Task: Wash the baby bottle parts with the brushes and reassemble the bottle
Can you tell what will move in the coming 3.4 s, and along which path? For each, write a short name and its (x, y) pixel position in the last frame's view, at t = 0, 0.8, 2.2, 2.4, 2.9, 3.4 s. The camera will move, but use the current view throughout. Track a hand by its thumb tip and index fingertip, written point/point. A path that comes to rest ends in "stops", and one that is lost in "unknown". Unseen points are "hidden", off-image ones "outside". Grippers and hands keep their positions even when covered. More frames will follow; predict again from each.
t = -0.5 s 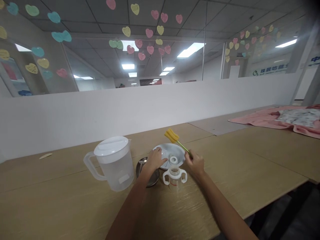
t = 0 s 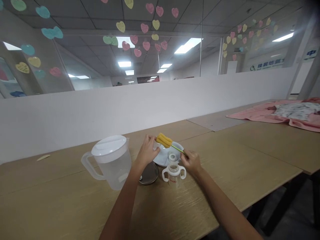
yellow sponge brush with green handle: (170, 144) (179, 147) (181, 142) (187, 139) (182, 140) (178, 143)
clear plastic bottle cap: (154, 144) (163, 145) hidden (148, 164) (145, 160) (145, 160)
translucent bottle nipple: (173, 157) (173, 157) (173, 157) (173, 157) (172, 156) (167, 143)
left hand: (157, 147)/(158, 141) (167, 150)/(166, 138) unknown
right hand: (182, 153)/(183, 158) (184, 148)/(187, 155) (188, 150)/(188, 153) (189, 149)/(190, 150) (187, 149)/(187, 150) (182, 148)/(183, 150)

